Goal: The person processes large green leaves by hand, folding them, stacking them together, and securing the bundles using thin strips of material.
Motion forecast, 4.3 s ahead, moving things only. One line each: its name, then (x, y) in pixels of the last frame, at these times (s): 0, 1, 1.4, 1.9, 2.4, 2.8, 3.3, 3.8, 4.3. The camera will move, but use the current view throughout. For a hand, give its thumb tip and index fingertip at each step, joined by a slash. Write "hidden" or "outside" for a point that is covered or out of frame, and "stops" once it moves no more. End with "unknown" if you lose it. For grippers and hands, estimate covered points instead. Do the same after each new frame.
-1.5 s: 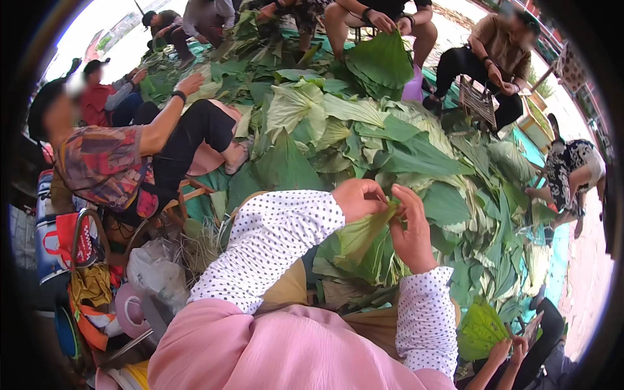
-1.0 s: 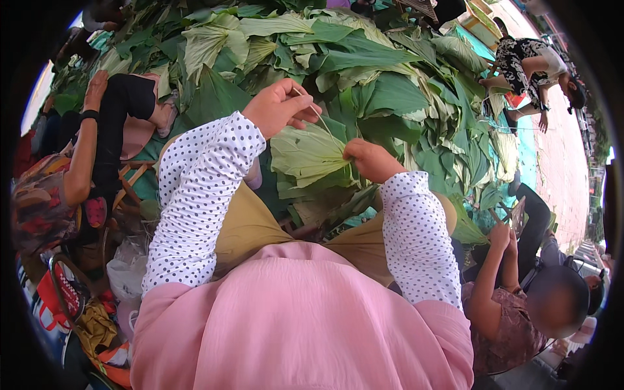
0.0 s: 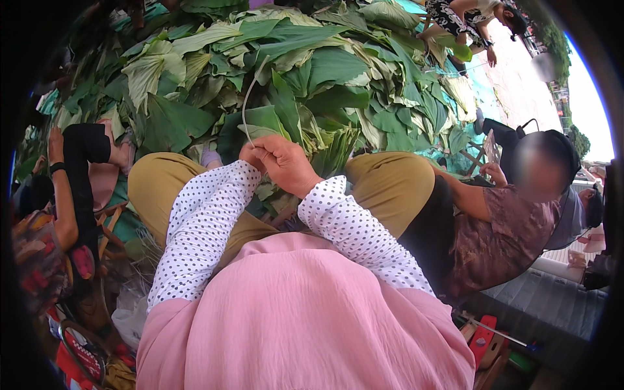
bundle of green leaves threaded on a white string: (307, 151) (282, 152) (280, 149) (275, 151) (279, 148) (282, 146) (275, 152) (278, 151) (275, 155)
left hand: (274, 143)/(276, 137) (206, 125)/(212, 125) (209, 131)/(210, 130) (217, 141)/(218, 141) (196, 122)/(198, 122) (164, 103)/(166, 102) (212, 143)/(207, 149) (217, 149)/(218, 146) (193, 131)/(194, 130)
right hand: (260, 149)/(256, 142) (355, 130)/(349, 133) (341, 122)/(335, 125) (321, 118)/(321, 121) (365, 99)/(364, 103) (421, 82)/(418, 87) (346, 119)/(344, 122) (336, 127)/(333, 127) (357, 110)/(351, 109)

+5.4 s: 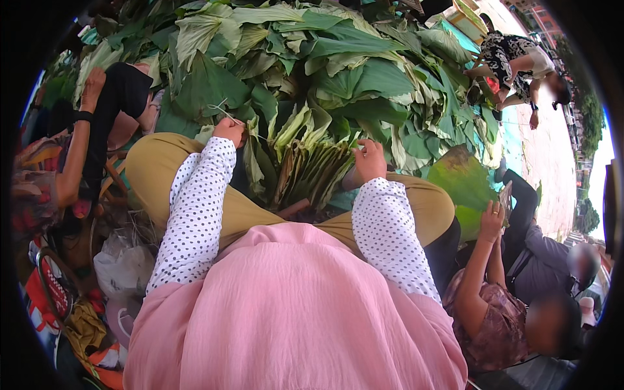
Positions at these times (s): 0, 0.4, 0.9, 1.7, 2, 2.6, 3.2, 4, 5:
bundle of green leaves threaded on a white string: (302, 158) (302, 159) (300, 158) (298, 158) (298, 156) (301, 156) (295, 150) (289, 154) (292, 155)
right hand: (360, 148)/(362, 146) (357, 148)/(358, 143) (351, 150)/(352, 147) (348, 149)/(351, 147) (345, 152)/(347, 147) (351, 152)/(350, 148) (339, 151)/(344, 146) (337, 153)/(336, 152) (331, 153)/(332, 153)

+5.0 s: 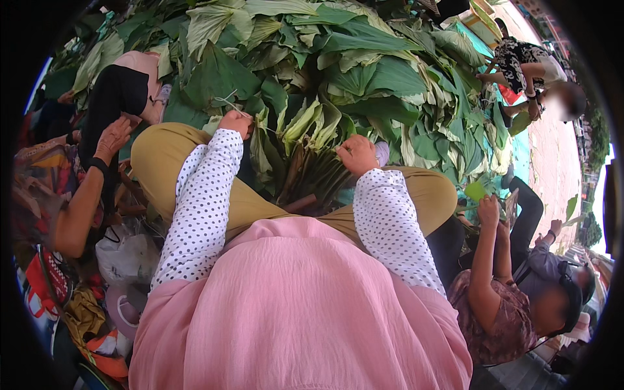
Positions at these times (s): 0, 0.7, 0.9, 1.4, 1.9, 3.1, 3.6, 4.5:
right hand: (342, 148)/(343, 149) (340, 152)/(338, 150) (336, 150)/(339, 150) (337, 152)/(334, 142) (329, 149)/(332, 147) (327, 151)/(324, 140) stops

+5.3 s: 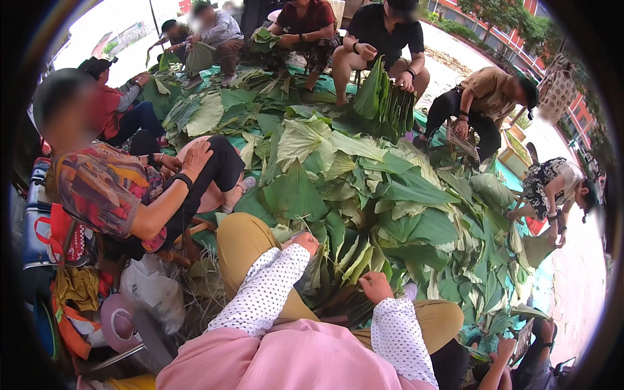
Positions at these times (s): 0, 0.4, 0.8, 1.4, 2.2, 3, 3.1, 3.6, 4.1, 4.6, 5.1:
bundle of green leaves threaded on a white string: (341, 273) (336, 270) (341, 270) (343, 270) (341, 274) (336, 273) (336, 272) (335, 270) (335, 272) (334, 273) (364, 281)
left hand: (314, 242)/(312, 242) (311, 241)/(309, 241) (316, 242)/(312, 243) (317, 240)/(316, 239) (318, 242)/(316, 240) (316, 242)/(315, 241) (317, 242)/(315, 241) (318, 242)/(315, 242) (320, 244)/(317, 244) (322, 243)/(320, 243) (317, 221)/(315, 222)
right hand: (363, 279)/(365, 276) (364, 281)/(356, 273) (366, 279)/(360, 274) (367, 275)/(363, 271) (363, 279)/(347, 259) (359, 277)/(342, 259) (359, 277)/(343, 262) (351, 272)/(338, 254) (344, 269)/(332, 254) (354, 265)/(344, 259) (419, 292)/(416, 280)

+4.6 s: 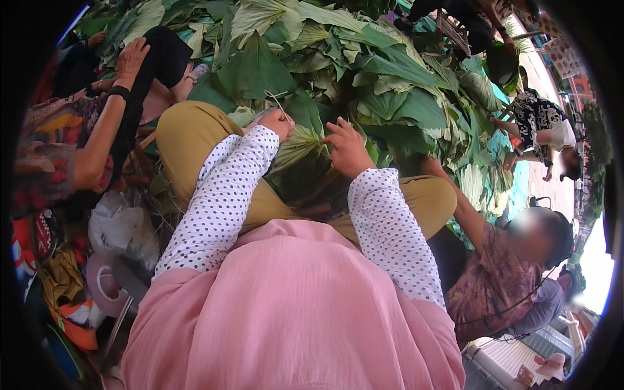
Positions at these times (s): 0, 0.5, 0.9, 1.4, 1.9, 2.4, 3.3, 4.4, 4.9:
bundle of green leaves threaded on a white string: (310, 156) (343, 165) (321, 158) (329, 157) (322, 155) (320, 129) (217, 1) (205, 55) (216, 43)
left hand: (293, 122)/(291, 122) (285, 98)/(283, 98) (264, 104)/(265, 103) (283, 124)/(285, 125) (284, 102)/(284, 104) (266, 54)/(270, 55) unknown
right hand: (334, 146)/(321, 140) (406, 180)/(402, 166) (363, 176)/(371, 169) (362, 177)/(370, 177) (381, 164)/(380, 166) (400, 129)/(400, 131) outside (256, 38)/(258, 35) (328, 70)/(326, 46)

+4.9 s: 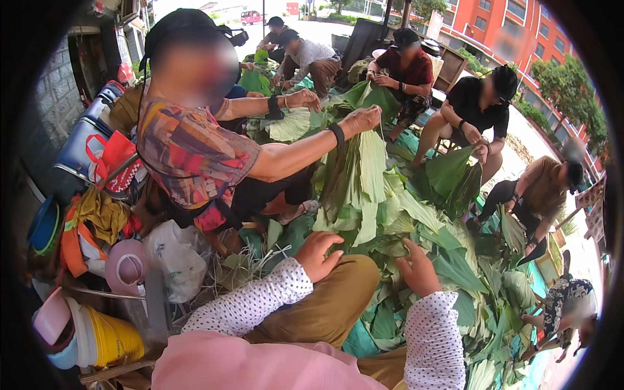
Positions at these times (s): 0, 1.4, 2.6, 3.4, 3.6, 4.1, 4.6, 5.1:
thin dark strip: hidden hidden (330, 252) (435, 306) (440, 300) (436, 309) (439, 291) (403, 271)
left hand: (337, 252)/(338, 240) (273, 342)/(272, 335) (326, 246)/(326, 240) (439, 294)/(440, 289) (432, 286)/(433, 279) (423, 313)/(435, 304) (434, 288)/(437, 287) (306, 184)/(320, 177)
right hand: (402, 260)/(408, 242) (443, 302)/(440, 304) (436, 317)/(434, 316) (438, 311)/(430, 307) (449, 310)/(441, 309) (440, 309)/(431, 313) (423, 320)/(422, 305) (454, 317)/(453, 317)

